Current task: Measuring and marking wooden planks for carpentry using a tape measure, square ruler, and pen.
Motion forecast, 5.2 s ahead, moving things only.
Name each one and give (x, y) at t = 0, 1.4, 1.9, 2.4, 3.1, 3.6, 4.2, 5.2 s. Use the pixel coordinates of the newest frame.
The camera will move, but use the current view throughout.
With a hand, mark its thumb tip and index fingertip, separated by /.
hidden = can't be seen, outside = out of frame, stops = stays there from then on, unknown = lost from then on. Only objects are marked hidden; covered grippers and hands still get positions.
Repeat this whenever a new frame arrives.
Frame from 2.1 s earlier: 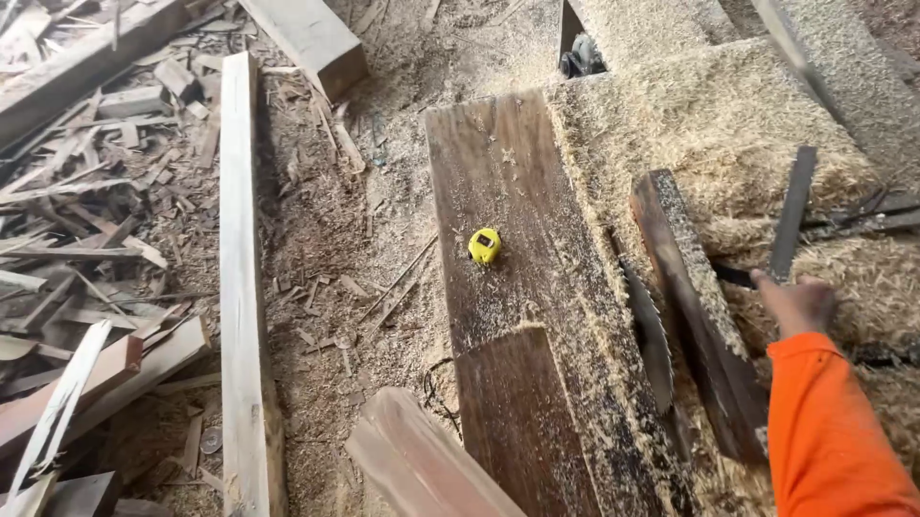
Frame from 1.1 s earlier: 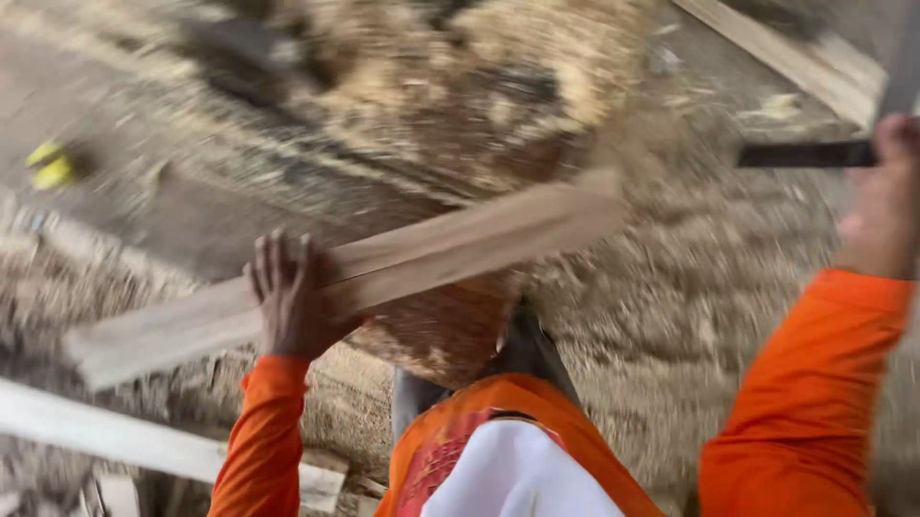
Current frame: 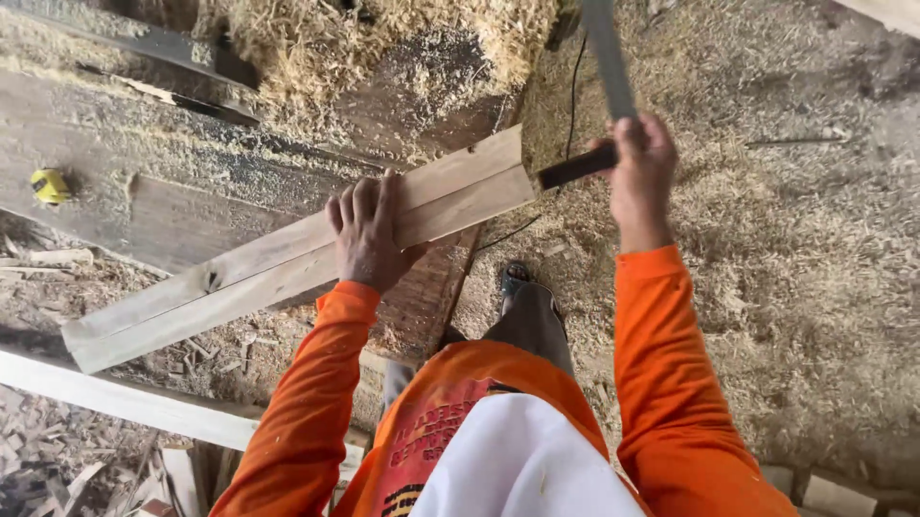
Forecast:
pair of wooden planks: (309, 253) (348, 214) (319, 219) (307, 246) (290, 234) (350, 213) (362, 215) (275, 256)
metal try square with black handle: (615, 86) (492, 118) (491, 120) (511, 129) (482, 121) (493, 129) (497, 138) (496, 144)
clear ballpoint pen: hidden hidden hidden hidden (639, 69) (564, 189) (558, 180) (685, 165)
left hand: (429, 246)/(388, 168) (495, 232)/(511, 159) (503, 236)/(510, 157) (523, 236)/(527, 149) (492, 247)/(505, 159) (503, 227)/(515, 155) (505, 226)/(514, 152) (504, 242)/(506, 173)

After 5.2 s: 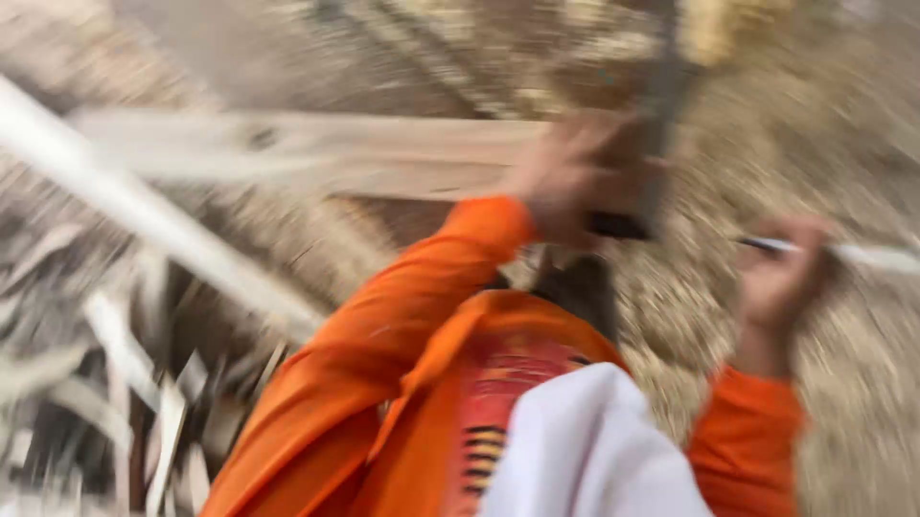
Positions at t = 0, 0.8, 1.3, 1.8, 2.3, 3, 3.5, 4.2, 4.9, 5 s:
pair of wooden planks: (359, 155) (420, 110) (371, 148) (374, 157) (376, 157) (375, 153) (383, 150) stops
metal try square with black handle: (658, 136) (663, 69) (663, 115) (666, 131) (669, 130) (668, 135) (575, 130) (486, 198) (526, 170) (528, 170)
clear ballpoint pen: (834, 253) (862, 144) (741, 202) (728, 200) (724, 232) (714, 232) (590, 271) (845, 243) (905, 275) (900, 303)
left hand: (602, 244)/(651, 175) (606, 217)/(671, 150) (606, 240)/(662, 160) (602, 234)/(671, 162) (614, 232)/(677, 157) (613, 232)/(675, 160) (574, 163)/(602, 149) (484, 214)/(490, 181) (520, 180)/(528, 160) (520, 179)/(528, 160)
right hand: (818, 225)/(773, 231) (808, 109)/(798, 101) (716, 170)/(721, 152) (700, 163)/(703, 152) (700, 196)/(703, 180) (692, 232)/(675, 241) (574, 281)/(571, 266) (784, 238)/(771, 242) (867, 263)/(799, 255) (906, 278)/(817, 260)

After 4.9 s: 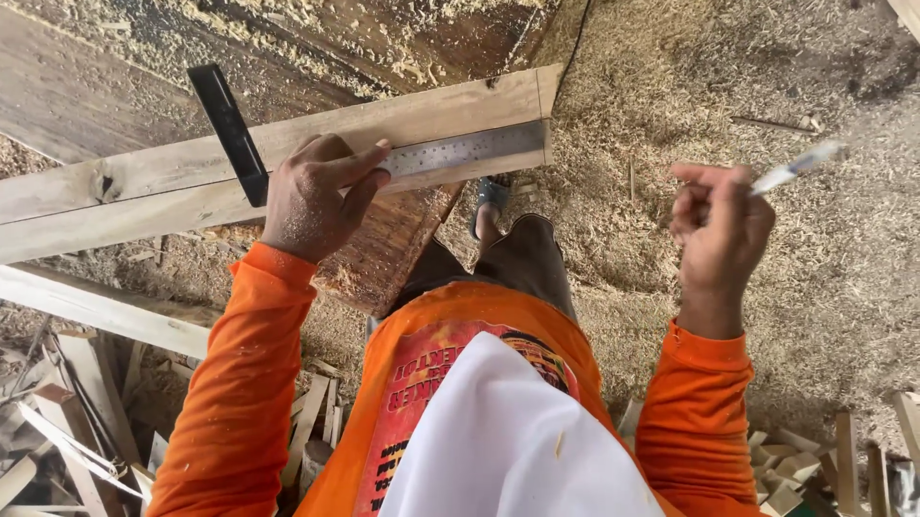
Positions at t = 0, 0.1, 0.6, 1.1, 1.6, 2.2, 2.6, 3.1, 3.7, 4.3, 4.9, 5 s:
metal try square with black handle: (388, 162) (393, 161) (404, 160) (414, 158) (414, 160) (417, 165) (462, 133) (470, 120) (467, 124) (472, 119) (483, 114) (482, 112)
clear ballpoint pen: (776, 177) (777, 206) (643, 194) (557, 179) (561, 177) (632, 177) (519, 200) (530, 165) (530, 172) (558, 180) (509, 148) (515, 164)
left hand: (386, 175)/(388, 151) (386, 173)/(387, 150) (383, 172)/(385, 148) (384, 170)/(386, 147) (383, 172)/(384, 147) (395, 170)/(380, 158) (456, 96)/(425, 86) (438, 212)/(464, 138) (439, 204)/(464, 138) (440, 210)/(462, 136) stops
right hand: (740, 174)/(682, 181) (776, 180)/(698, 182) (581, 160)/(571, 163) (497, 162)/(498, 163) (500, 160)/(501, 159) (567, 177)/(544, 198) (462, 218)/(456, 216) (479, 192)/(471, 200) (476, 191)/(473, 196) (531, 178)/(513, 207) (483, 129)/(476, 104) (486, 144)/(480, 122)

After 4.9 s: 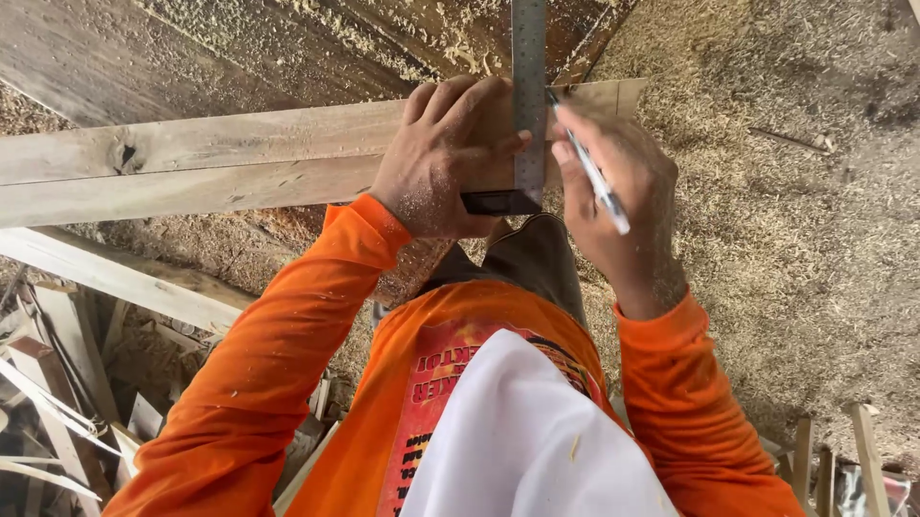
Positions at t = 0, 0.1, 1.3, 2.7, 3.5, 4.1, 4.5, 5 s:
metal try square with black handle: (529, 108) (529, 105) (536, 108) (442, 93) stops
clear ballpoint pen: (589, 165) (592, 182) (599, 252) (605, 3) (284, 134) (826, 205) (753, 145) (786, 208)
yellow tape measure: hidden hidden hidden outside (233, 181) (274, 293) (269, 207) (326, 178)
left hand: (490, 219)/(529, 144) (492, 218)/(530, 142) (489, 213)/(531, 139) outside (242, 183)/(248, 115) (289, 269)/(289, 262) (303, 192)/(289, 194) (358, 176)/(349, 173)
right hand: (563, 141)/(560, 114) (563, 158)/(560, 133) (564, 226)/(562, 211) outside/(569, 4) (242, 182)/(251, 161) (740, 204)/(727, 198) (719, 132)/(708, 143) (825, 176)/(767, 155)

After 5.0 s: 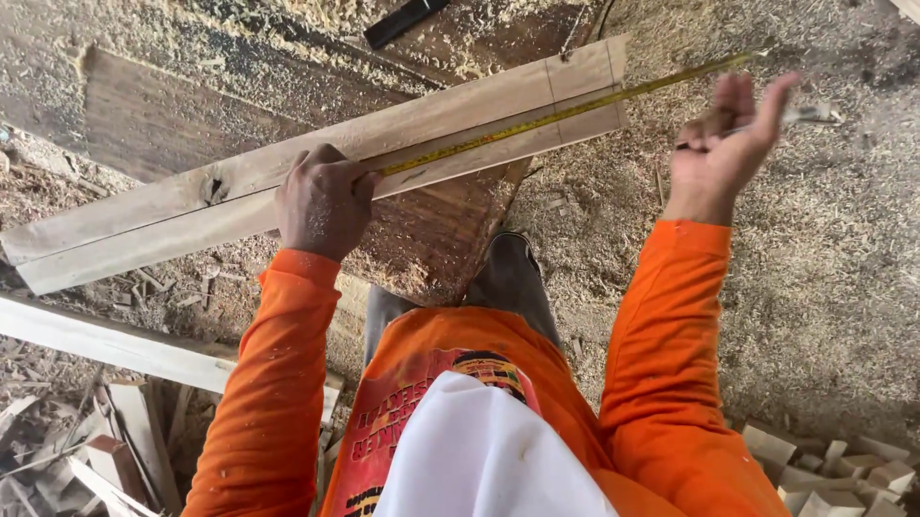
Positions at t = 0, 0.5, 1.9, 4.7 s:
clear ballpoint pen: (769, 124) (676, 97) (665, 92) hidden
yellow tape measure: (349, 181) (391, 160) (396, 157) (39, 277)
left hand: (376, 174)/(368, 175) (412, 157)/(404, 160) (420, 154)/(410, 155) (48, 267)/(48, 264)
right hand: (792, 81)/(736, 84) (601, 96)/(612, 102) (597, 98)/(617, 113) outside/(30, 193)

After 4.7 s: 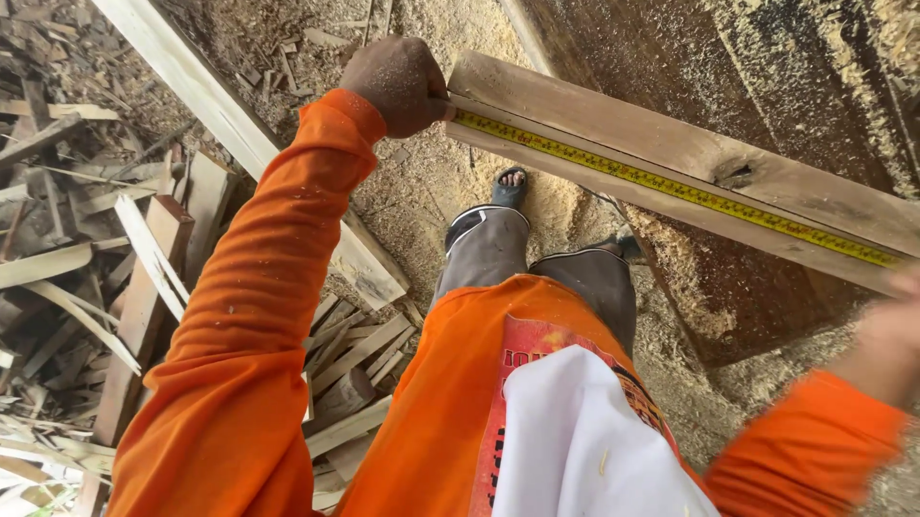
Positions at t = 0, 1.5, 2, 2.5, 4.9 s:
yellow tape measure: (428, 106) (468, 104) (469, 102) hidden (705, 80)
left hand: (448, 105)/(442, 99) (446, 110)/(434, 93) (443, 142)/(431, 125) unknown
right hand: (886, 165)/(817, 160) (569, 113)/(581, 131) stops

